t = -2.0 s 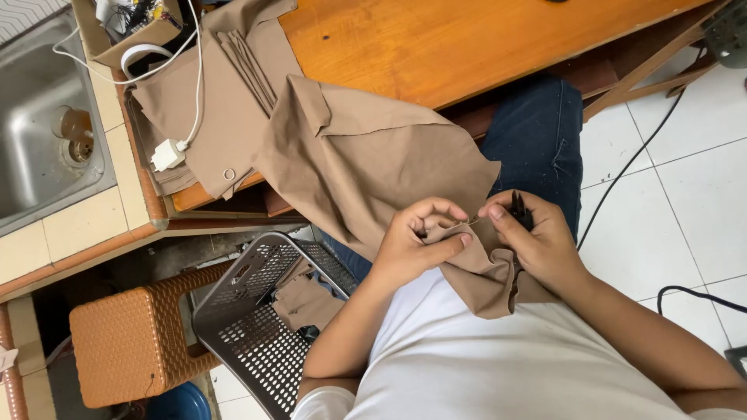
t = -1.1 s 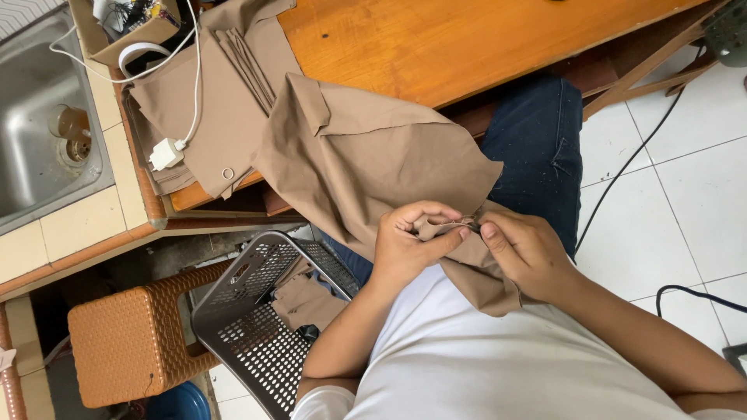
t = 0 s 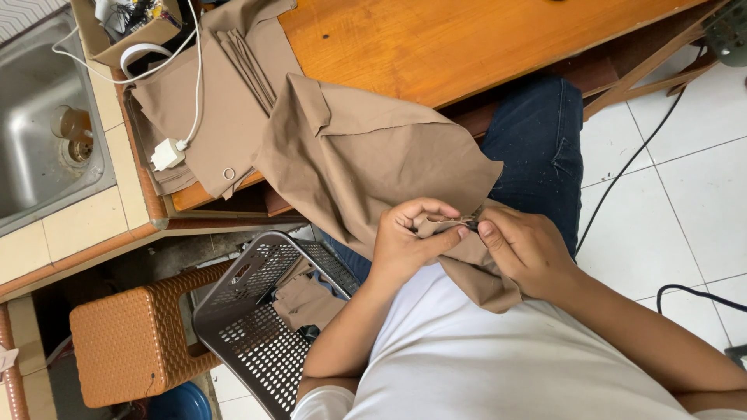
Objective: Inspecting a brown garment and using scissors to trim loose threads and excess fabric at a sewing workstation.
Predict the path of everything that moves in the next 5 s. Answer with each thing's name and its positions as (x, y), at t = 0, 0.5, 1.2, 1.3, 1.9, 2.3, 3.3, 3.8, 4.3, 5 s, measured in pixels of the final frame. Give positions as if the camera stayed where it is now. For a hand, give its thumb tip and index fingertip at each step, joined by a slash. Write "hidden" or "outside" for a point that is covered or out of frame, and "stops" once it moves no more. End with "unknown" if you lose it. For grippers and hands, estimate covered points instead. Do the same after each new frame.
small black thread snips: (474, 225) (473, 226) (476, 224) (476, 224) (474, 222) (476, 223) (481, 228) (477, 228) (476, 227) (500, 237)
right hand: (485, 219)/(488, 246) (482, 221)/(472, 238) (485, 218)/(473, 235) (486, 218)/(476, 241) (484, 218)/(479, 239) (487, 219)/(480, 243) (493, 214)/(486, 250) (492, 218)/(482, 251) (490, 216)/(484, 248) (460, 254)/(473, 234)

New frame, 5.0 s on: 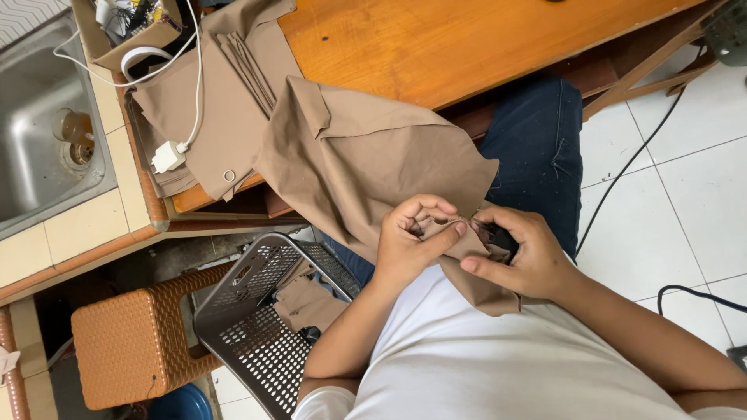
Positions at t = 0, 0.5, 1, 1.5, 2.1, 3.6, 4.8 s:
brown garment: (391, 175) (379, 164) (359, 199) (368, 215) (357, 208) (380, 213) (375, 215)
small black thread snips: (500, 238) (505, 274) (504, 265) (520, 248) (529, 250) (487, 241) (485, 241)
left hand: (470, 230)/(458, 209) (421, 234)/(405, 226) (287, 198)/(306, 212) (352, 242)/(350, 261) (407, 223)/(415, 199) (470, 246)/(440, 246) (465, 245)/(440, 248)
right hand: (460, 255)/(473, 235) (473, 277)/(458, 278) (473, 271)/(462, 268) (485, 248)/(475, 238) (496, 247)/(488, 241) (496, 238)/(483, 257) (495, 233)/(495, 263)

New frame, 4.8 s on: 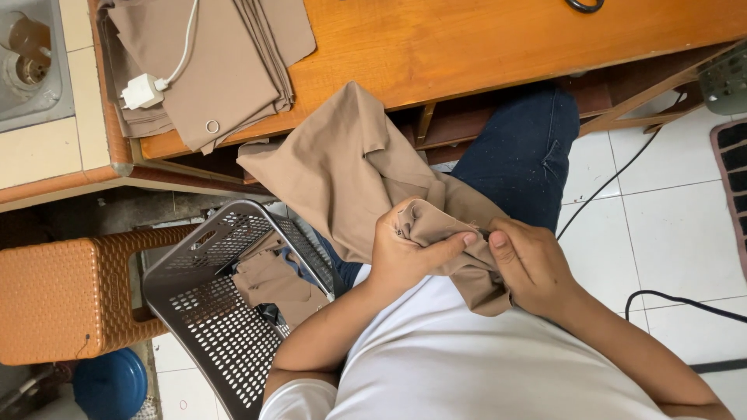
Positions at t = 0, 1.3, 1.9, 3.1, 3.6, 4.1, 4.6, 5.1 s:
brown garment: (379, 189) (377, 189) (379, 188) (380, 188) (379, 188) (377, 188) (410, 185) (418, 191)
small black thread snips: (487, 236) (484, 235) (487, 232) hidden hidden (508, 230) (605, 205) (621, 236)
left hand: (470, 235)/(443, 235) (469, 239)/(439, 235) (480, 240)/(455, 226) (486, 243)/(460, 227) (485, 242)/(459, 226) (475, 233)/(446, 219) (437, 218)/(434, 219) (437, 216)/(415, 246)
right hand: (500, 228)/(491, 259) (499, 223)/(497, 262) (504, 221)/(486, 256) (493, 212)/(494, 260) (494, 211)/(493, 258) (522, 236)/(483, 232) (570, 195)/(572, 195) (552, 255)/(609, 246)

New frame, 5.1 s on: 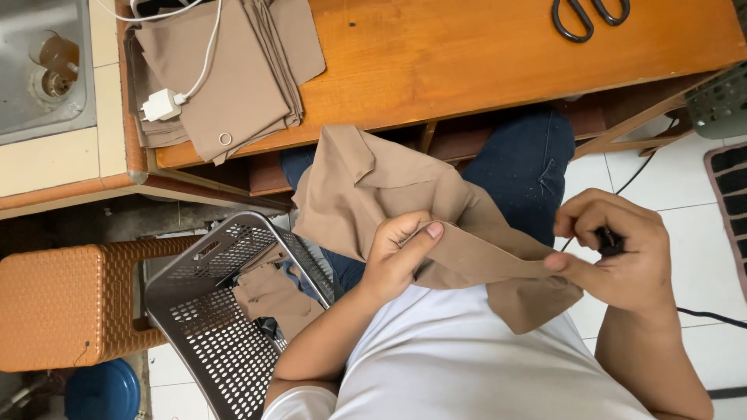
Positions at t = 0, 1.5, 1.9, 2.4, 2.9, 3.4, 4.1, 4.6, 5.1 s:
brown garment: (420, 201) (403, 201) (413, 197) (414, 200) (418, 199) (411, 199) (406, 200) stops
small black thread snips: (608, 243) (590, 211) (529, 241) (535, 244) (531, 245) (526, 238) (511, 239) (484, 246) (479, 244)
left hand: (438, 224)/(417, 252) (478, 258)/(434, 249) (469, 244)/(435, 241) (433, 222)/(438, 236) (453, 254)/(421, 245) (433, 214)/(446, 226) (481, 260)/(443, 238) (479, 250)/(439, 243) (477, 247)/(438, 240)
right hand: (545, 261)/(598, 253) (555, 189)/(578, 212) (480, 260)/(519, 261) (485, 257)/(525, 265) (482, 260)/(521, 266) (479, 255)/(516, 258) (525, 223)/(492, 236) (495, 237)/(479, 255) (491, 234)/(483, 258)

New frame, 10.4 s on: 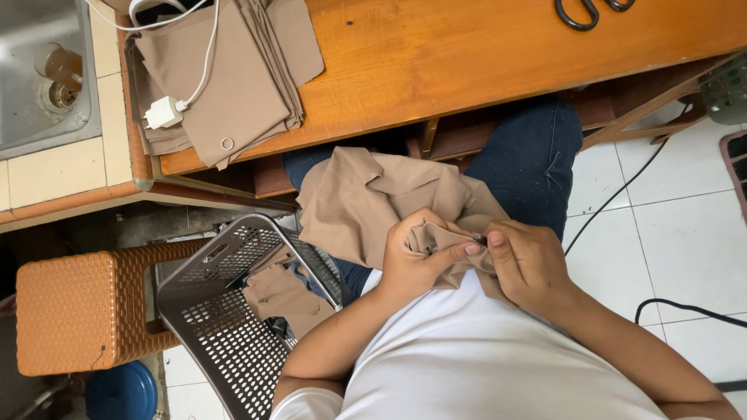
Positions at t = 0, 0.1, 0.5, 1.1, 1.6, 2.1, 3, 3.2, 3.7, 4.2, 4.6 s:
left hand: (481, 249)/(454, 243) (482, 248)/(455, 243) (481, 251)/(455, 244) (478, 242)/(452, 242) (480, 246)/(452, 246) (481, 246)/(454, 243) (484, 248)/(460, 243) (484, 243)/(471, 234) (480, 238)/(470, 223) stops

